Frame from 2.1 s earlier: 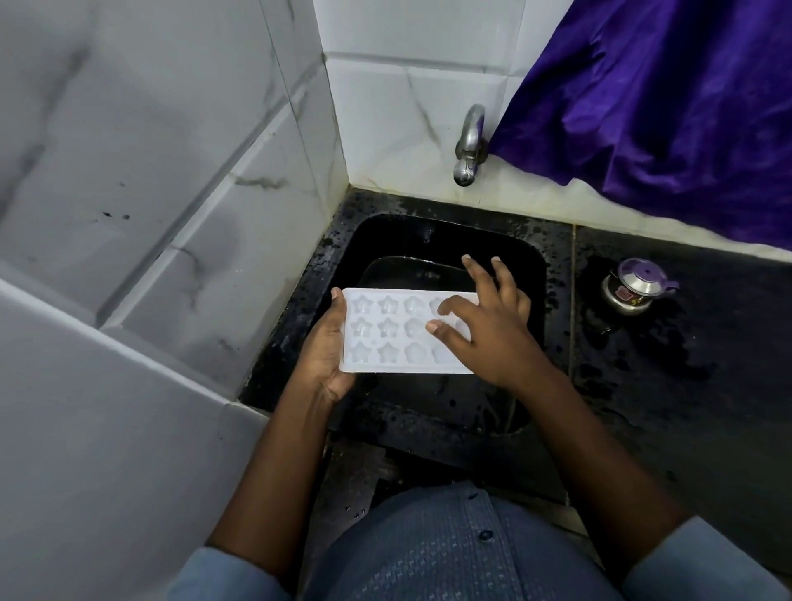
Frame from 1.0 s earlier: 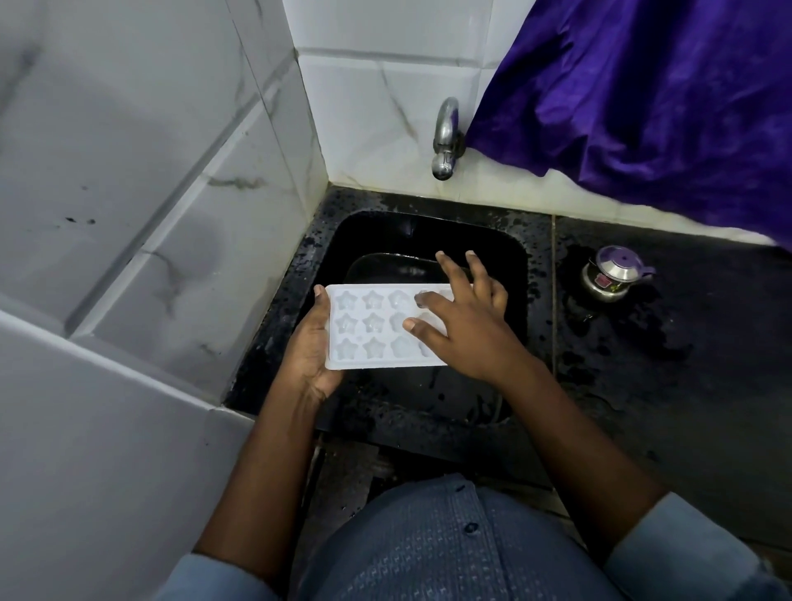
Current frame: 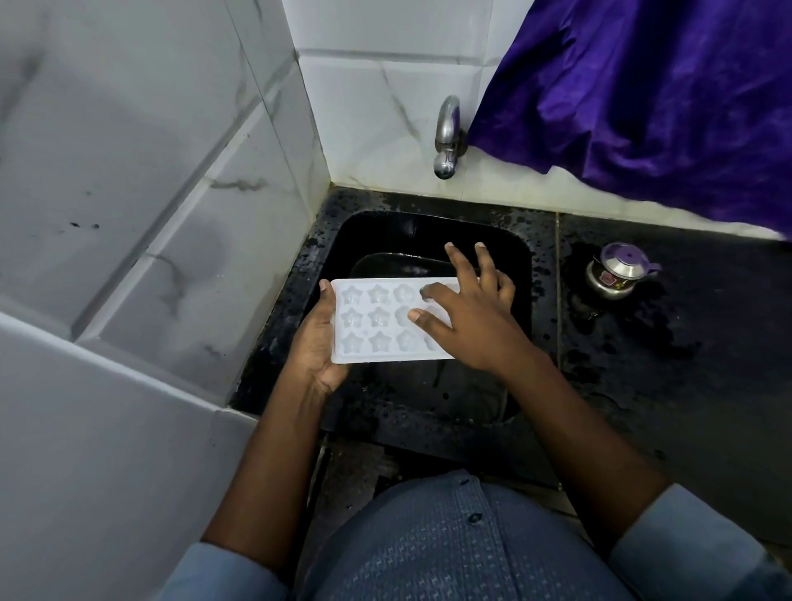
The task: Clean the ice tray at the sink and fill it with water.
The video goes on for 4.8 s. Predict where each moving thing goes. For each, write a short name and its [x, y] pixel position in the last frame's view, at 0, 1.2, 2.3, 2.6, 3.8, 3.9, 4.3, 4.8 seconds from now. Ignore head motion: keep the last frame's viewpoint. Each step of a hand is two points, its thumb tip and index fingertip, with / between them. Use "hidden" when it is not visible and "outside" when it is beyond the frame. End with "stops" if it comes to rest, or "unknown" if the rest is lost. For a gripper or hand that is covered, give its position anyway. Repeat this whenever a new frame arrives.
right hand: [416, 307]/[423, 297] [392, 312]/[398, 297] [396, 305]/[401, 291] [396, 304]/[402, 291] [378, 309]/[385, 292] stops

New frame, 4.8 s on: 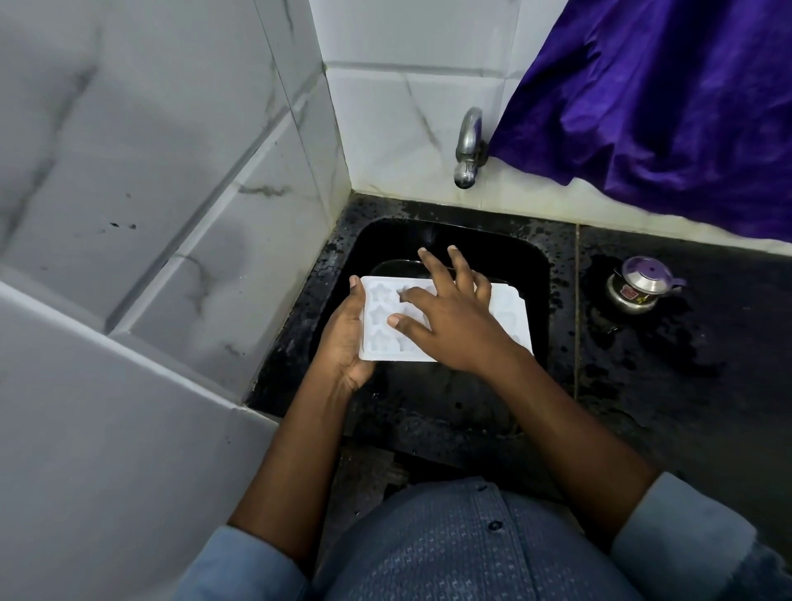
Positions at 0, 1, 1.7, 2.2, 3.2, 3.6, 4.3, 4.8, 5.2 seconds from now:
right hand: [394, 313]/[401, 299] [366, 315]/[375, 298] [363, 313]/[373, 296] [361, 320]/[368, 296] [361, 314]/[368, 292] [372, 312]/[369, 291] [364, 318]/[374, 320] [365, 330]/[375, 322] [367, 334]/[374, 314]

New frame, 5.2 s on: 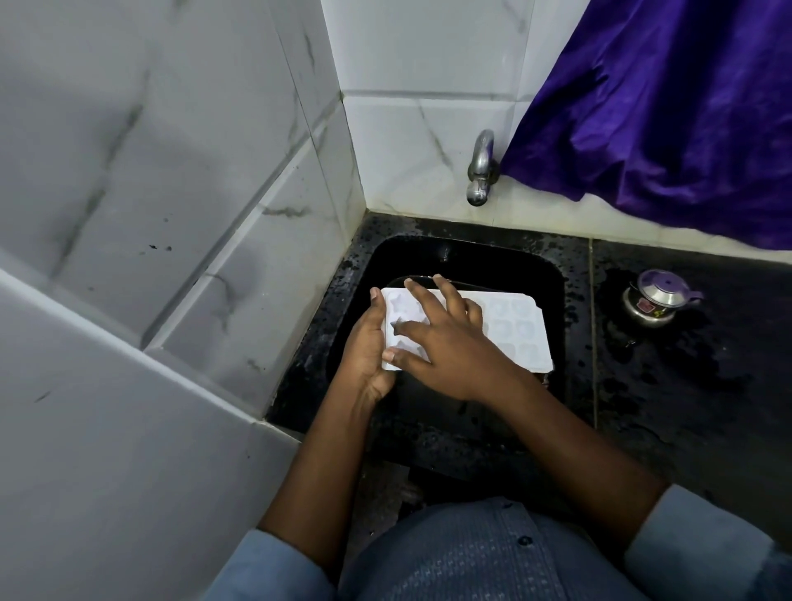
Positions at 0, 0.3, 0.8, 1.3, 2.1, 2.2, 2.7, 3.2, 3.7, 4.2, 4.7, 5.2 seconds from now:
right hand: [387, 348]/[393, 329] [386, 344]/[394, 332] [383, 345]/[392, 331] [387, 335]/[395, 334] [409, 329]/[419, 334] [417, 336]/[429, 336] [413, 342]/[421, 337] [412, 347]/[418, 337] [411, 352]/[418, 335] [415, 353]/[421, 337] [435, 350]/[442, 335] [436, 348]/[440, 329]

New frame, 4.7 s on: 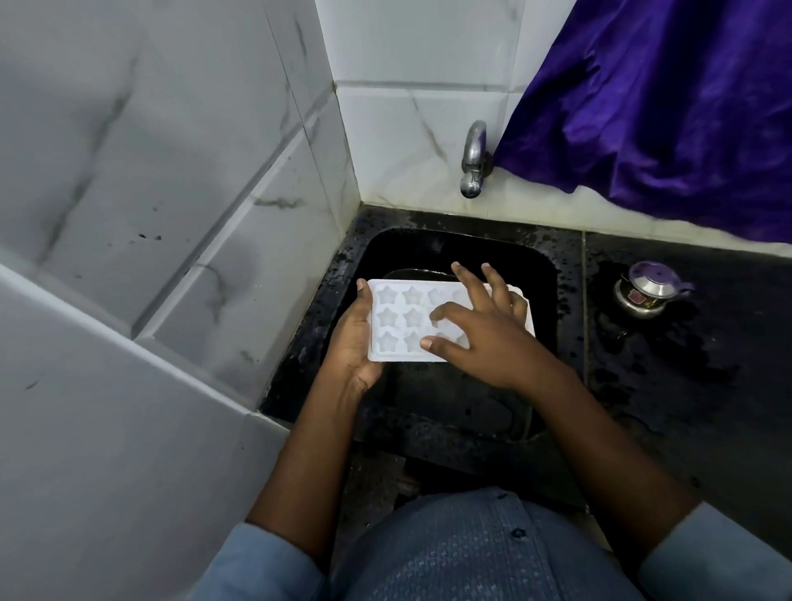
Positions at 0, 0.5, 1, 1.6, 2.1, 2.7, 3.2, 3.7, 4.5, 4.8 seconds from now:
right hand: [425, 339]/[433, 325] [426, 337]/[431, 319] [428, 340]/[434, 326] [423, 346]/[427, 323] [426, 344]/[434, 330] [429, 348]/[434, 331] [456, 340]/[472, 323] [446, 344]/[454, 325] [449, 345]/[459, 327] [449, 345]/[459, 330]

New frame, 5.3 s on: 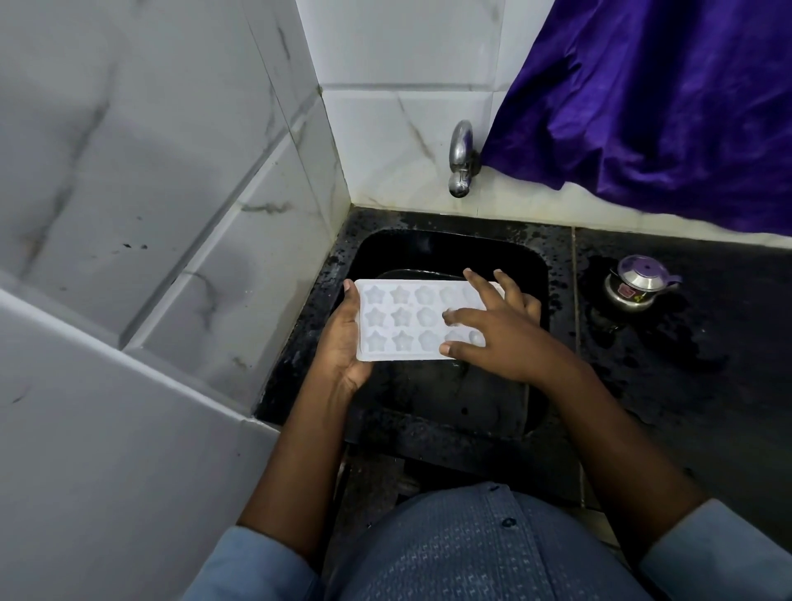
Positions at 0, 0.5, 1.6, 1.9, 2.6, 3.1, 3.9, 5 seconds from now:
right hand: [442, 347]/[446, 325] [441, 347]/[450, 331] [462, 346]/[465, 328] [461, 343]/[466, 325] [460, 340]/[471, 330] [460, 337]/[468, 326] [462, 334]/[472, 326] [467, 325]/[473, 315]

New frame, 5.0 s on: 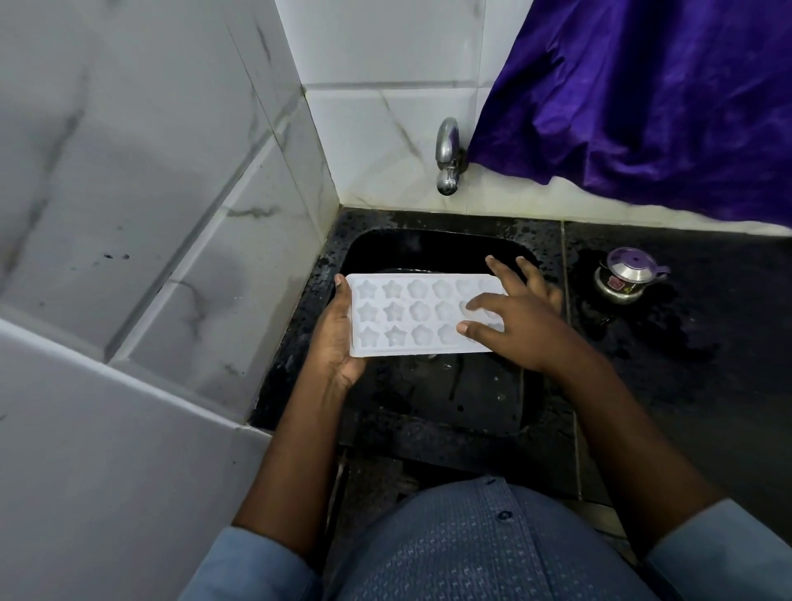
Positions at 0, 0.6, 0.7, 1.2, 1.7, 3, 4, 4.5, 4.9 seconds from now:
right hand: [459, 324]/[465, 313] [468, 319]/[485, 304] [473, 325]/[494, 309] [481, 326]/[483, 312] [482, 325]/[489, 311] [481, 321]/[491, 315] [480, 320]/[490, 321] [485, 334]/[499, 324] [484, 340]/[486, 338]

